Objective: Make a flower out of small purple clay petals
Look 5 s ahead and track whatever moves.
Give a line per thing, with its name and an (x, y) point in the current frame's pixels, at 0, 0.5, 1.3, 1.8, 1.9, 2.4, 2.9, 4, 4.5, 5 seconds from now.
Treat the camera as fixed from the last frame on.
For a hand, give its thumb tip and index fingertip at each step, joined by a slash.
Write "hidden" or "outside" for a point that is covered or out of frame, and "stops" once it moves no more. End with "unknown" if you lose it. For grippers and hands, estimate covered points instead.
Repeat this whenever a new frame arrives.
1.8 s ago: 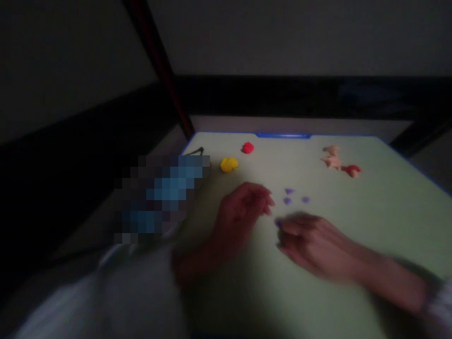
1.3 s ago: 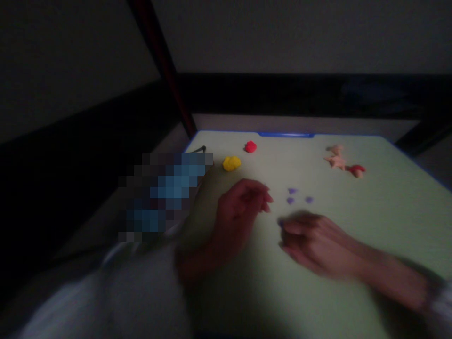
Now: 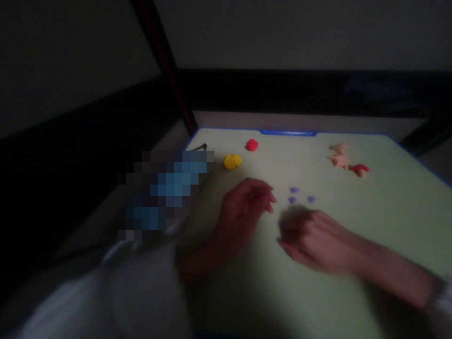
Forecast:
small purple clay petal: (281, 223) (282, 223) (285, 225) (285, 225) (285, 225) (285, 225) (287, 222) (295, 224) stops
left hand: (271, 196)/(272, 195) (271, 198)/(271, 195) (272, 200)/(275, 198) (283, 232)/(302, 220) (281, 231)/(297, 215) (282, 227)/(294, 207) (286, 224)/(295, 208) (295, 229)/(297, 205) (294, 230)/(298, 203) (294, 229)/(295, 202)
right hand: (281, 241)/(297, 250) (281, 243)/(298, 250) (290, 252)/(297, 252) (318, 227)/(321, 231) (314, 229)/(317, 231) (312, 226)/(313, 227) (312, 226)/(312, 225) (302, 233)/(297, 231) stops

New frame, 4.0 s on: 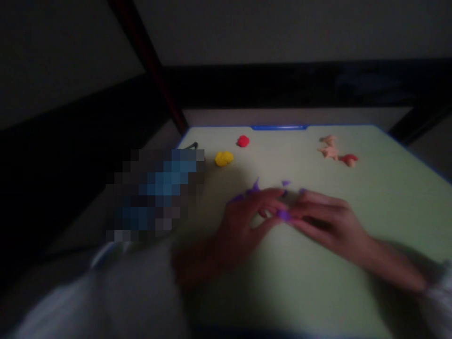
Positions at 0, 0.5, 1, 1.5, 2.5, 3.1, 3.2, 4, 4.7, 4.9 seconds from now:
right hand: (291, 224)/(286, 223) (292, 224)/(286, 226) (290, 224)/(286, 223) (290, 221)/(285, 223) (284, 221)/(285, 230) (288, 217)/(286, 226) (289, 217)/(285, 227) (284, 219)/(284, 228) (283, 220)/(278, 227) (283, 223)/(276, 222)

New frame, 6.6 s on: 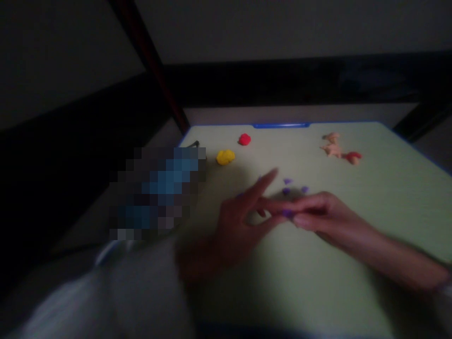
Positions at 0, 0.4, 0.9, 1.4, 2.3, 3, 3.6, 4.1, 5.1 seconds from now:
left hand: (287, 223)/(276, 170) (291, 226)/(281, 173) (293, 226)/(286, 175) (293, 227)/(289, 172) (295, 227)/(282, 168) (285, 221)/(263, 162) (285, 208)/(277, 226) (279, 203)/(274, 222) (282, 207)/(271, 227)
right hand: (291, 223)/(279, 213) (293, 221)/(280, 214) (287, 220)/(282, 220) (286, 223)/(283, 223) (288, 226)/(285, 222) (291, 221)/(280, 212) (287, 215)/(290, 216) (292, 210)/(293, 214) (290, 221)/(284, 217)

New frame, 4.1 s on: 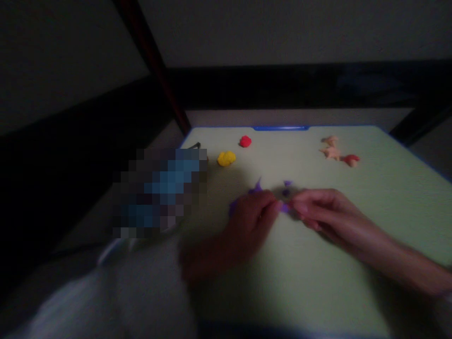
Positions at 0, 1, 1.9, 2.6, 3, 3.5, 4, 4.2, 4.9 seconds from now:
left hand: (280, 203)/(275, 223) (282, 207)/(271, 227) (279, 206)/(272, 227) (282, 206)/(274, 227) (286, 208)/(279, 227) (283, 210)/(281, 230) (281, 209)/(278, 228) (282, 208)/(276, 228) (289, 213)/(290, 209)
right hand: (293, 211)/(293, 214) (291, 221)/(284, 217) (288, 217)/(285, 214) (284, 220)/(289, 224) (290, 200)/(292, 228) (288, 205)/(291, 231) (286, 207)/(290, 233) (288, 203)/(292, 229) (288, 205)/(294, 226)

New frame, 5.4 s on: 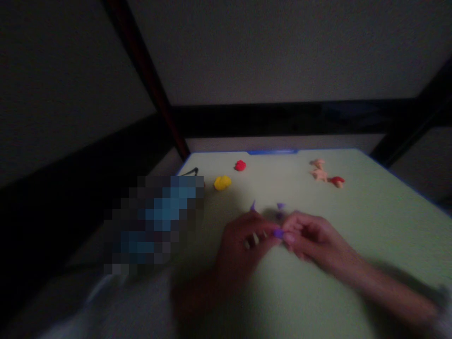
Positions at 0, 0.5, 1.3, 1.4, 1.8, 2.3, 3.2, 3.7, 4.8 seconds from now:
small purple clay petal: (278, 234) (279, 235) (278, 236) (280, 236) (281, 237) (283, 239) (280, 245) (281, 247) hidden
left hand: (279, 239)/(281, 236) (282, 240)/(282, 237) (281, 240)/(281, 236) (282, 241)/(283, 237) (283, 242)/(286, 239) (286, 250)/(290, 238) (285, 253)/(286, 246) (289, 255)/(288, 248) (288, 260)/(297, 258)
right hand: (281, 236)/(286, 243) (282, 238)/(285, 244) (283, 233)/(284, 247) (282, 237)/(283, 248) (280, 236)/(287, 248) (284, 242)/(283, 243) (285, 251)/(282, 245) (286, 254)/(286, 248) (284, 263)/(288, 257)

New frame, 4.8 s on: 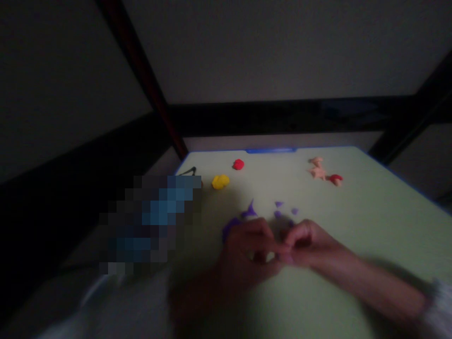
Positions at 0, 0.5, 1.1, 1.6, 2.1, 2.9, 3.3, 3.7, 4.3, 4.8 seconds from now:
small purple clay petal: hidden (280, 247) (280, 250) (281, 254) (277, 244) (279, 247) (276, 242) stops
left hand: (285, 259)/(294, 257) (287, 255)/(294, 244) (285, 254)/(290, 250) (287, 256)/(293, 253) (288, 251)/(288, 241) (289, 252)/(290, 244) (281, 247)/(281, 241) (280, 249)/(283, 243) (280, 246)/(281, 237) (281, 245)/(282, 238)
right hand: (280, 262)/(285, 255) (283, 257)/(282, 247) (281, 257)/(282, 248) (282, 259)/(286, 252) (284, 249)/(280, 243) (282, 251)/(284, 248) (288, 239)/(285, 239) (286, 255)/(282, 246) (287, 242)/(283, 245) (283, 242)/(281, 245)

